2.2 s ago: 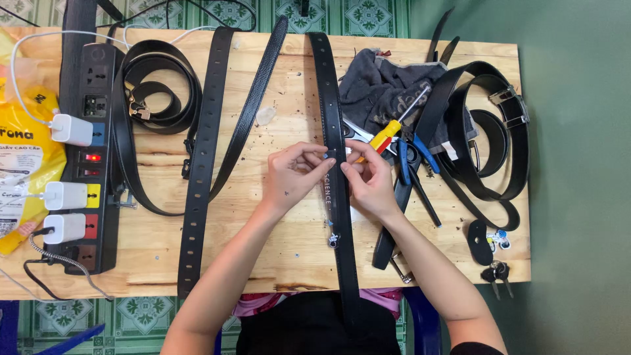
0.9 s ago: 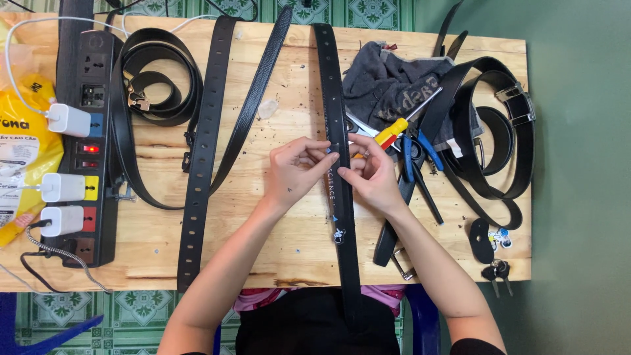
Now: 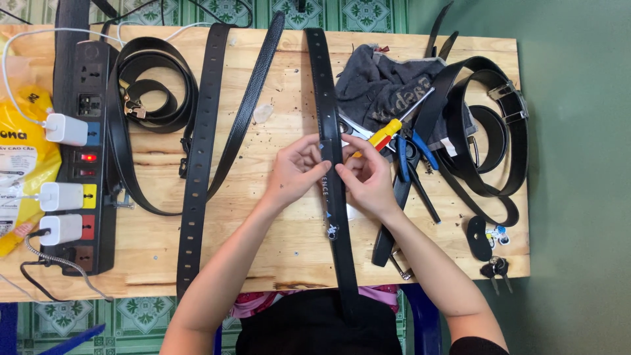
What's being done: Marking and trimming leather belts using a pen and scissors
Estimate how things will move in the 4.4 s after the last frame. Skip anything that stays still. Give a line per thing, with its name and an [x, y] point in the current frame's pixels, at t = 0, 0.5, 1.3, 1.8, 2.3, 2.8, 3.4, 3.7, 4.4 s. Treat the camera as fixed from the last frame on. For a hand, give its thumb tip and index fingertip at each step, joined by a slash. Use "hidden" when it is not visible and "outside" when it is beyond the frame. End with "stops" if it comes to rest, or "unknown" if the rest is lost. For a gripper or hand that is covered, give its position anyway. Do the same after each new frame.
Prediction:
black leather belt strap: [333, 170] [326, 172] [327, 175] [328, 172] [330, 172] [329, 172] [327, 167] [328, 164] [328, 156]
small clear ruler: [326, 190] [319, 184] [321, 183] [321, 183] [324, 183] [322, 182] stops
black pen: [424, 197] [429, 193] [438, 186] [455, 196] [445, 249] [461, 238] [410, 170] [369, 149] [374, 168]
black pen cap: [411, 171] [417, 169] [425, 167] [435, 175] stops
metal belt buckle: [401, 264] [401, 264] [401, 264] [401, 264] [415, 258] [445, 228] [446, 219] stops
left hand: [330, 164]/[329, 135] [321, 158]/[323, 129] stops
right hand: [339, 166]/[344, 136] [407, 154]/[401, 164] [430, 181]/[434, 177] [446, 205]/[460, 196] [409, 266]/[433, 238] [435, 242]/[459, 228] [404, 172]/[395, 157] [359, 135]/[371, 126] [347, 153]/[345, 149]

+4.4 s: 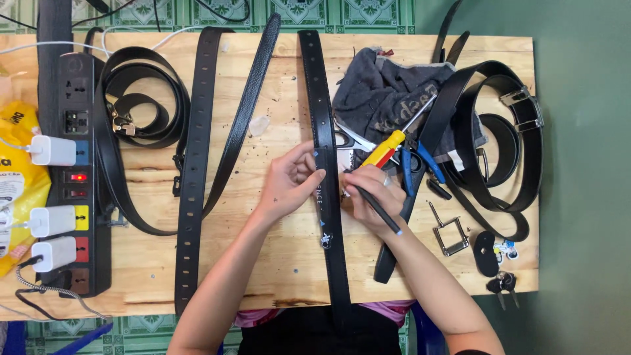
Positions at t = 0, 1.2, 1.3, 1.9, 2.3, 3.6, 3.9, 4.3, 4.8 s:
small clear ruler: [320, 199] [323, 199] [322, 198] [321, 195] [320, 194] [320, 195] [315, 199] [299, 227] [299, 227]
black pen: [375, 204] [381, 184] [381, 185] [370, 190] [369, 189] [366, 187] [365, 186] [361, 183] [360, 192]
left hand: [322, 174]/[324, 142] [325, 175]/[325, 160] [325, 177]/[325, 158] [320, 176]/[325, 156] [321, 175]/[325, 156] [318, 176]/[299, 125] [327, 178]/[298, 127] [328, 178]/[323, 145] [328, 180]/[324, 146]
right hand: [347, 183]/[344, 177] [354, 173]/[349, 173] [353, 172]/[347, 172] [343, 175]/[338, 175] [340, 174]/[336, 174] [337, 170]/[335, 172] [339, 171]/[333, 172] [336, 169]/[330, 170] [334, 177]/[330, 177]

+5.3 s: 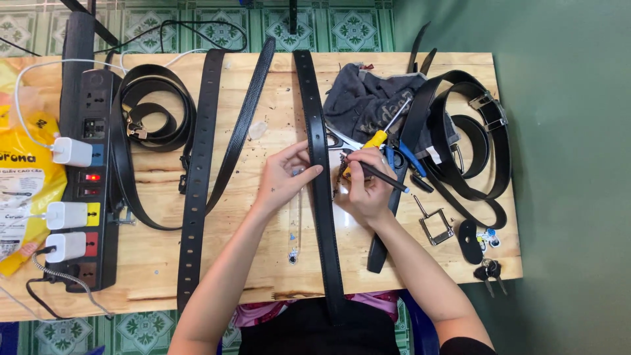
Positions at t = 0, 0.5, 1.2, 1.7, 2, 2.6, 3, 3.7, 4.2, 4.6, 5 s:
black leather belt strap: [321, 182] [321, 181] [314, 189] [309, 187] [303, 181] [302, 181] [305, 182] stops
black pen: [380, 176] [410, 216] [439, 215] [345, 172] [355, 182] [337, 194] [330, 186] [330, 180] [419, 213] [417, 222] [417, 211]
black pen cap: [422, 183] [421, 184] [421, 186] [315, 154] [305, 148] [302, 148] [306, 154] [314, 153] [411, 190] [418, 199] hidden
left hand: [320, 168]/[313, 137] [321, 168]/[314, 139] [314, 162]/[315, 139] [313, 157]/[316, 148] [303, 146]/[311, 146] [297, 141]/[305, 147] [302, 148]/[304, 153] [297, 147]/[308, 151] [306, 157]/[316, 150] [307, 159]/[299, 130] [312, 161]/[308, 133]
right hand: [354, 157]/[347, 160] [389, 188]/[384, 175] [425, 201]/[429, 207] [321, 163]/[326, 171] [351, 183]/[335, 152] [323, 187]/[323, 181] [317, 181]/[322, 178] [319, 173]/[326, 181] [431, 226]/[417, 219] [409, 230]/[410, 222] [410, 188]/[407, 189]

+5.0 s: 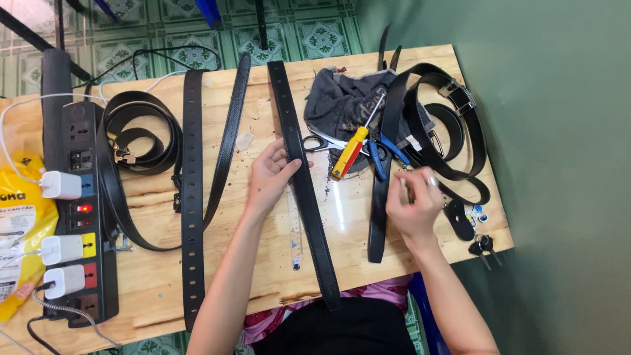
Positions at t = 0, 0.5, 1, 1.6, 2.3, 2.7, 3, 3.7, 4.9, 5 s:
black leather belt strap: [302, 182] [300, 179] [299, 179] [288, 181] stops
black-handled scissors: [331, 143] [331, 143] [331, 143] [325, 138] [381, 104] [355, 142] [340, 172] [337, 184] [333, 185] [331, 184]
yellow and red screwdriver: [355, 144] [355, 144] [355, 144] [355, 144] [373, 177] [377, 171] stops
left hand: [303, 164]/[296, 137] [300, 158]/[295, 143] [299, 158]/[294, 143] [286, 151]/[278, 136] [286, 152]/[281, 139] [292, 155]/[289, 140] [291, 153]/[286, 141] [301, 160]/[302, 151] stops
right hand: [398, 176]/[395, 177] [379, 147]/[377, 148] [366, 160]/[363, 156] [315, 143]/[316, 145] [389, 95]/[386, 90] [372, 116]/[365, 111] [345, 139]/[337, 136] [320, 155]/[314, 152] stops

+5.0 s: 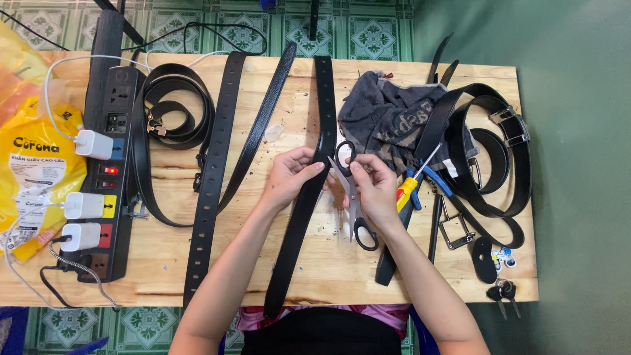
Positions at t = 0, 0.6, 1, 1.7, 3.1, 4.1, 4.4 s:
black leather belt strap: [312, 187] [312, 190] [315, 188] [304, 185] [299, 180] [290, 183] [291, 187]
black-handled scissors: [352, 195] [353, 199] [355, 200] [339, 186] [338, 171] [334, 159] [337, 164]
left hand: [329, 167]/[331, 161] [330, 170]/[330, 163] [330, 165]/[329, 167] [316, 151]/[316, 158] [311, 153]/[311, 142] [309, 154]/[313, 145] [305, 155]/[310, 145]
right hand: [346, 163]/[340, 158] [348, 165]/[346, 164] [346, 168]/[346, 166] [338, 174]/[337, 157] [332, 182]/[324, 173] [358, 183]/[339, 160] [342, 177]/[330, 164]

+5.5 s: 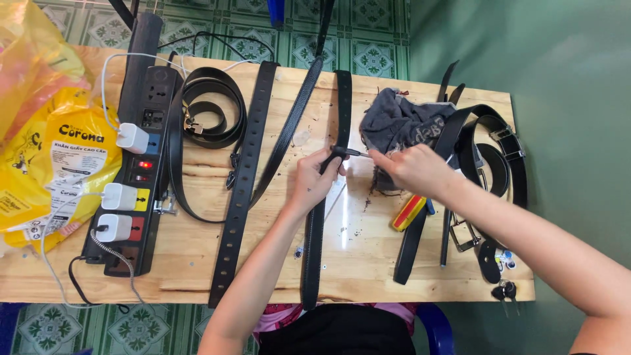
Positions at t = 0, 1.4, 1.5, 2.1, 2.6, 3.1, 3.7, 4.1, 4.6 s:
left hand: [339, 159]/[349, 154] [341, 157]/[347, 139] [343, 156]/[348, 138] [343, 156]/[345, 141] [346, 159]/[350, 140] [341, 156]/[349, 154] [337, 160]/[343, 136] [339, 162]/[344, 138] [341, 161]/[347, 137]
right hand: [388, 163]/[375, 156] [379, 174]/[371, 152] [388, 177]/[377, 154] [385, 159]/[383, 156] [388, 162]/[386, 155] [387, 155]/[374, 152] [389, 156]/[373, 153] [377, 164]/[370, 158] [372, 165]/[372, 162]

